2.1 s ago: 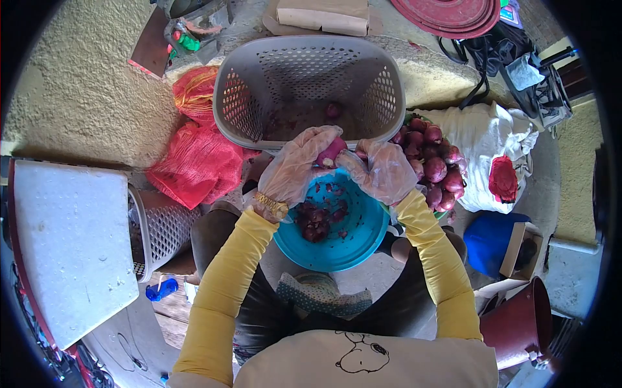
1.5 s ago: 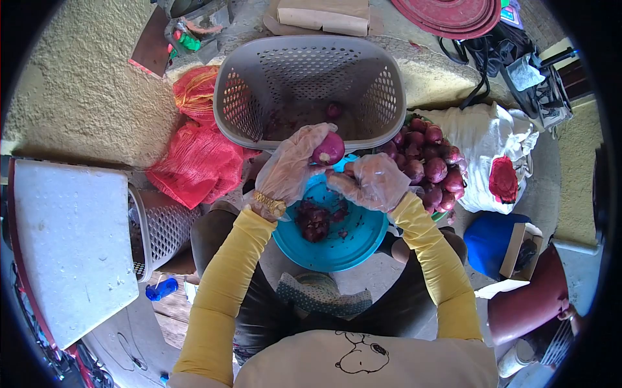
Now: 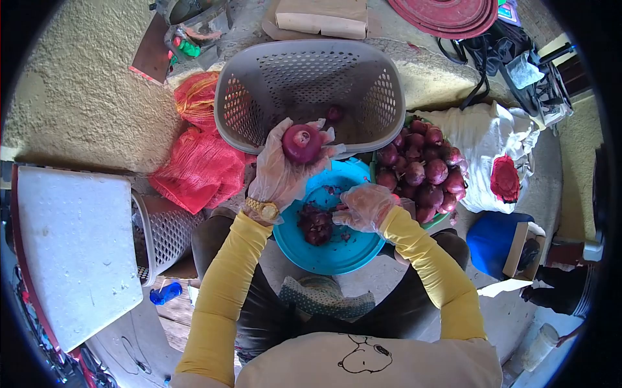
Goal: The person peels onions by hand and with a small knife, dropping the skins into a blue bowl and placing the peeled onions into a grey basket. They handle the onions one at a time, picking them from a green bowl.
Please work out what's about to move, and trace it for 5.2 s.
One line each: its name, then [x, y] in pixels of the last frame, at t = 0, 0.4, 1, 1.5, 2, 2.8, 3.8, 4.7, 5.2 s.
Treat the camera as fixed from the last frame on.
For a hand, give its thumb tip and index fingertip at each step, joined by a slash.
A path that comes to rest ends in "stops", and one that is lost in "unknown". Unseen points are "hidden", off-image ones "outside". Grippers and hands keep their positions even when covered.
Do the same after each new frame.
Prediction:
red onion with skin: hidden hidden hidden hidden hidden [360, 169] [338, 165] [344, 170] [344, 171]
pink utility knife: [363, 205] [365, 205] [360, 208] [426, 194] [472, 182] [398, 161] [384, 199] [373, 199] [373, 200]
left hand: [287, 122]/[319, 126] [279, 122]/[302, 130] [294, 126]/[316, 127] [296, 122]/[316, 122] [297, 125]/[316, 125] [367, 198]/[376, 149] [350, 185]/[337, 144] [356, 189]/[342, 148] [357, 188]/[343, 148]
right hand: [336, 220]/[352, 209] [337, 221]/[354, 212] [343, 222]/[353, 213] [420, 168]/[423, 157] [462, 181]/[468, 183] [384, 154]/[373, 158] [376, 226]/[388, 194] stops

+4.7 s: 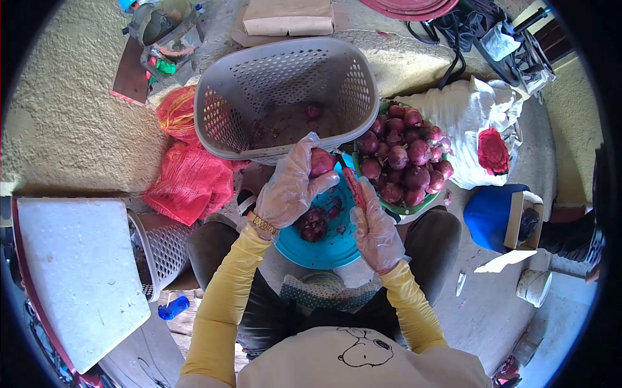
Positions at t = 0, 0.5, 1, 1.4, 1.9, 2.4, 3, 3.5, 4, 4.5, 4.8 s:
red onion with skin: [321, 162] [320, 163] [316, 162] [320, 168] [294, 150] [282, 139] [278, 139] [284, 144] [283, 143] [289, 145] [288, 139]
pink utility knife: [353, 186] [353, 187] [348, 188] [347, 190] [358, 191] [352, 133] [411, 101] [398, 112] [384, 123] [370, 135] [349, 138]
left hand: [335, 179]/[316, 141] [335, 177]/[316, 141] [332, 178]/[313, 142] [333, 183]/[318, 147] [305, 153]/[297, 133] [264, 118]/[285, 123] [261, 119]/[279, 124] [267, 125]/[284, 129] [263, 126]/[280, 130] [270, 124]/[290, 128] [267, 122]/[287, 124]
right hand: [356, 211]/[365, 179] [356, 213]/[366, 179] [351, 210]/[360, 176] [348, 214]/[358, 183] [362, 204]/[356, 190] [358, 121]/[334, 122] [427, 98]/[402, 87] [500, 133]/[504, 114] [541, 115]/[528, 90] [382, 110]/[358, 110] [355, 129]/[336, 138]

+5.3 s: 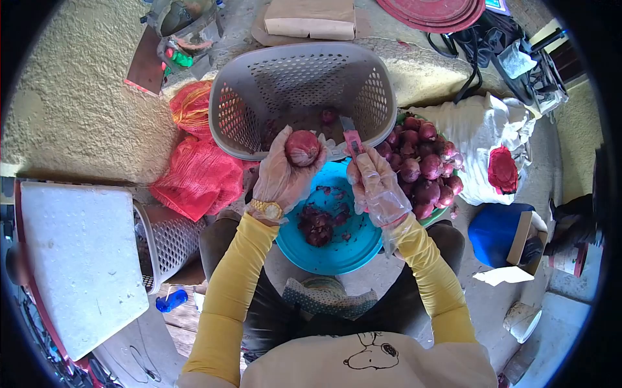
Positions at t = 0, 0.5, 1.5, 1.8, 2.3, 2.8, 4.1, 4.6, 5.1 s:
red onion with skin: [302, 148] [306, 146] [298, 149] [305, 153] [322, 160] [321, 161] [316, 158] stops
left hand: [283, 127]/[303, 132] [286, 127]/[306, 130] [278, 127]/[302, 134] [284, 130]/[308, 136] [305, 134]/[329, 148] [306, 137]/[325, 148] [324, 158]/[321, 135] [319, 149]/[319, 129] [315, 154]/[317, 126]
right hand: [364, 149]/[351, 158] [355, 159]/[345, 131] [364, 147]/[348, 140] [359, 155]/[346, 140] [334, 187]/[358, 153] [332, 185]/[358, 149] [328, 186]/[352, 152] [330, 180]/[358, 150] [327, 176]/[364, 149]

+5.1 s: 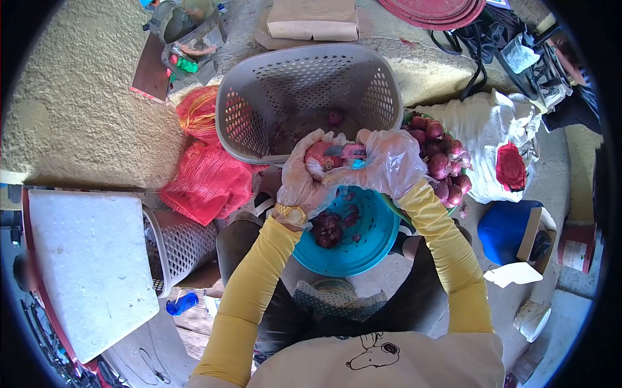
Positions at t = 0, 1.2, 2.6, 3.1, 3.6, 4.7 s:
red onion with skin: [321, 159] [320, 161] [317, 159] [321, 159] [308, 156] [320, 160]
pink utility knife: [363, 152] [357, 158] [355, 159] [357, 160] [345, 164] [359, 160]
left hand: [322, 158]/[323, 129] [324, 152]/[321, 137] [304, 129]/[318, 132] [307, 131]/[321, 133] [279, 133]/[300, 131] [312, 130]/[326, 132]
right hand: [335, 179]/[371, 150] [330, 177]/[354, 158] [321, 179]/[346, 160] [328, 178]/[342, 155] [314, 173]/[322, 166] [326, 182]/[341, 153]

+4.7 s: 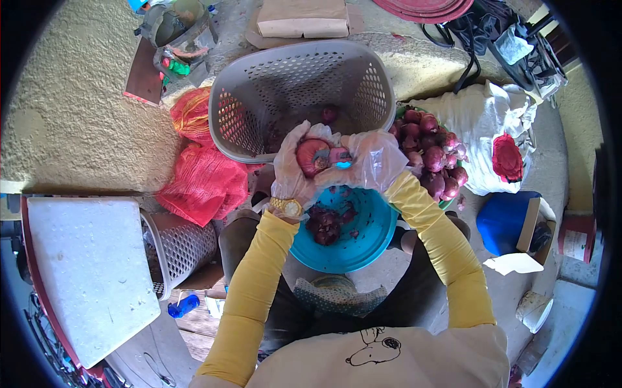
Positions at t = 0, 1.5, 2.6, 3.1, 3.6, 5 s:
red onion with skin: [312, 156] [307, 151] [303, 147] [324, 146] [320, 143] [309, 140]
pink utility knife: [352, 155] [347, 149] [364, 187] [361, 153] [360, 153] [356, 183]
left hand: [302, 127]/[317, 128] [282, 125]/[298, 123] [285, 126]/[301, 125] [309, 125]/[326, 120] [304, 124]/[321, 119] [289, 120]/[311, 117]
right hand: [319, 178]/[334, 149] [318, 162]/[330, 158] [347, 211]/[364, 185] [335, 161]/[358, 159] [335, 157]/[356, 152] [334, 205]/[345, 194]

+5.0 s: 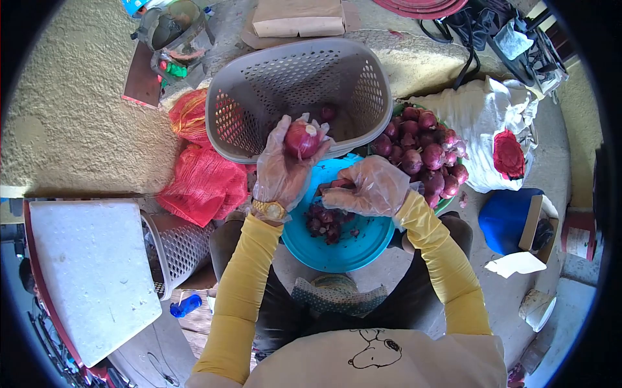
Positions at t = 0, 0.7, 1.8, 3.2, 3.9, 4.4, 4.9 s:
red onion with skin: [302, 140] [312, 148] [315, 148] [291, 142] [316, 137] [316, 143] [310, 147]
pink utility knife: [350, 182] [357, 153] [350, 159] [352, 183] [370, 143] [367, 144] [367, 147]
left hand: [282, 121]/[304, 117] [298, 126]/[305, 124] [299, 124]/[316, 125] [270, 123]/[290, 122] [295, 124]/[313, 118] [300, 131]/[310, 126] [297, 128]/[307, 123]
right hand: [327, 206]/[340, 194] [329, 179]/[352, 155] [328, 171]/[334, 160] [336, 210]/[356, 192] [361, 128]/[351, 135] [359, 129]/[349, 131] [359, 133]/[347, 136]

